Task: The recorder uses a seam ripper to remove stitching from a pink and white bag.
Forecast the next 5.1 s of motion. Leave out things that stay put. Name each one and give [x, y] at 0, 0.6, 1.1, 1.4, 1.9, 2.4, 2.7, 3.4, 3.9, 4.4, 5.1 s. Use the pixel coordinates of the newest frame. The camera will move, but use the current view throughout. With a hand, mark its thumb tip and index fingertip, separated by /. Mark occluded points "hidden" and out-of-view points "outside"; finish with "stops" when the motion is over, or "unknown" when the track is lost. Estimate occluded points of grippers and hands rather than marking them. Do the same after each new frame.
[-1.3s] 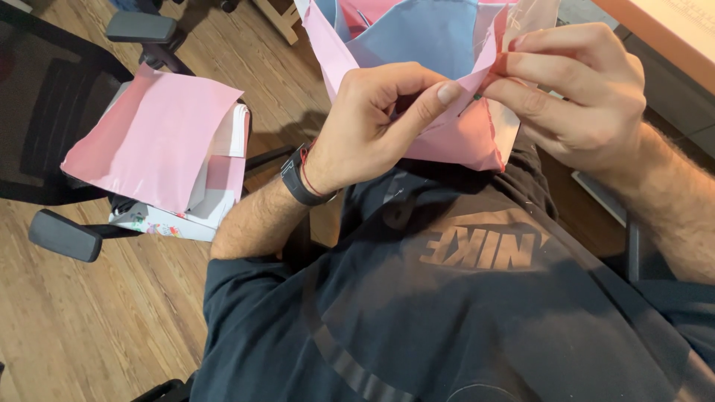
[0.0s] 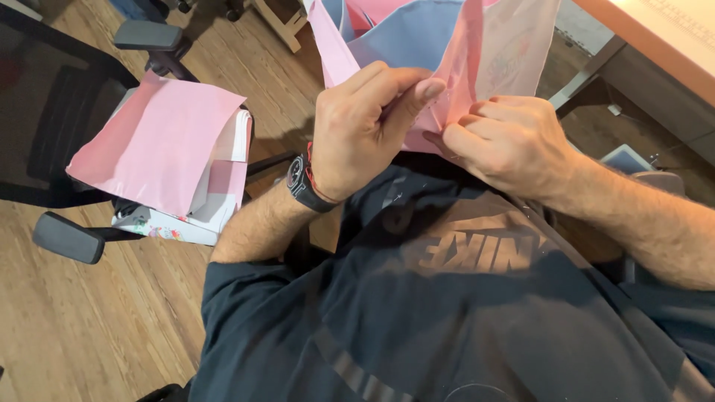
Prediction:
pink and white bag with blue lining: [436, 61] [432, 57] [426, 65] [432, 61] [423, 64] [421, 65] [423, 69] [428, 78] [425, 73] stops
green seam ripper: hidden hidden [581, 104] [508, 101] [473, 94] hidden hidden hidden hidden [476, 93] [466, 108]
left hand: [435, 85]/[426, 76] [427, 89]/[433, 86] [430, 83]/[426, 63] [435, 88]/[429, 73] [442, 94]/[435, 79] [444, 99]/[437, 85] [448, 104]/[442, 92] [458, 111]/[452, 101] [453, 106]/[448, 98] [438, 91]/[432, 91] [457, 96]/[450, 88]
right hand: [448, 142]/[466, 142] [445, 150]/[470, 139] [572, 117]/[572, 95] [526, 101]/[521, 81] [491, 86]/[480, 83] [489, 91]/[477, 82] [491, 88]/[478, 87] [464, 99]/[478, 82] [471, 98]/[480, 83] [493, 77]/[480, 74] [481, 95]/[481, 88]

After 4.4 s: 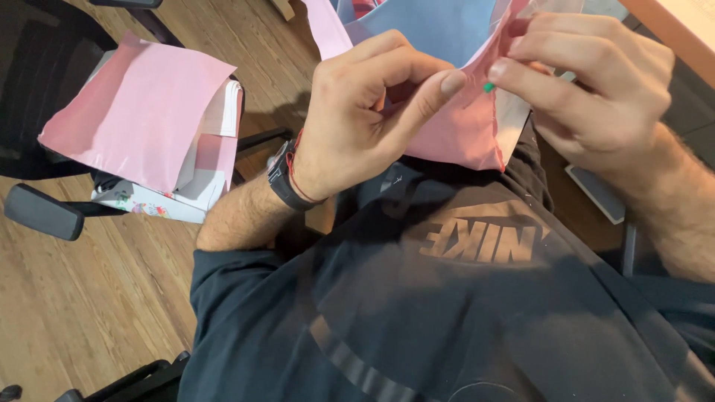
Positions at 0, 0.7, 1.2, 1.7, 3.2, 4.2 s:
pink and white bag with blue lining: [441, 61] [441, 56] [441, 52] [438, 51] [461, 63] [488, 13]
green seam ripper: [492, 86] [480, 102] [495, 79] [490, 85] hidden [707, 71]
left hand: [454, 82]/[446, 81] [474, 89]/[467, 79] [462, 83]/[454, 83] [472, 88]/[459, 89] [440, 128]/[436, 117] [478, 42]/[486, 26]
right hand: [510, 70]/[499, 66] [496, 88]/[498, 80] [518, 65]/[512, 56] [505, 65]/[503, 62] [530, 105]/[528, 90] [654, 75]/[665, 66]

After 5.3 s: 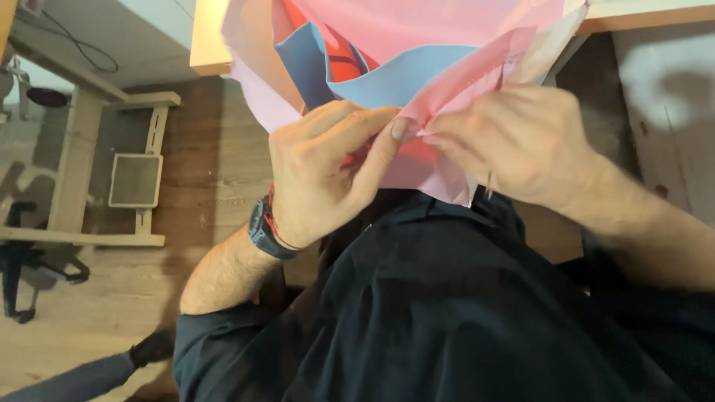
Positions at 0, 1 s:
pink and white bag with blue lining: [402, 78] [365, 95]
green seam ripper: [489, 182] [462, 130]
left hand: [400, 122]/[400, 116] [380, 150]/[397, 146]
right hand: [436, 140]/[444, 120] [467, 130]/[462, 117]

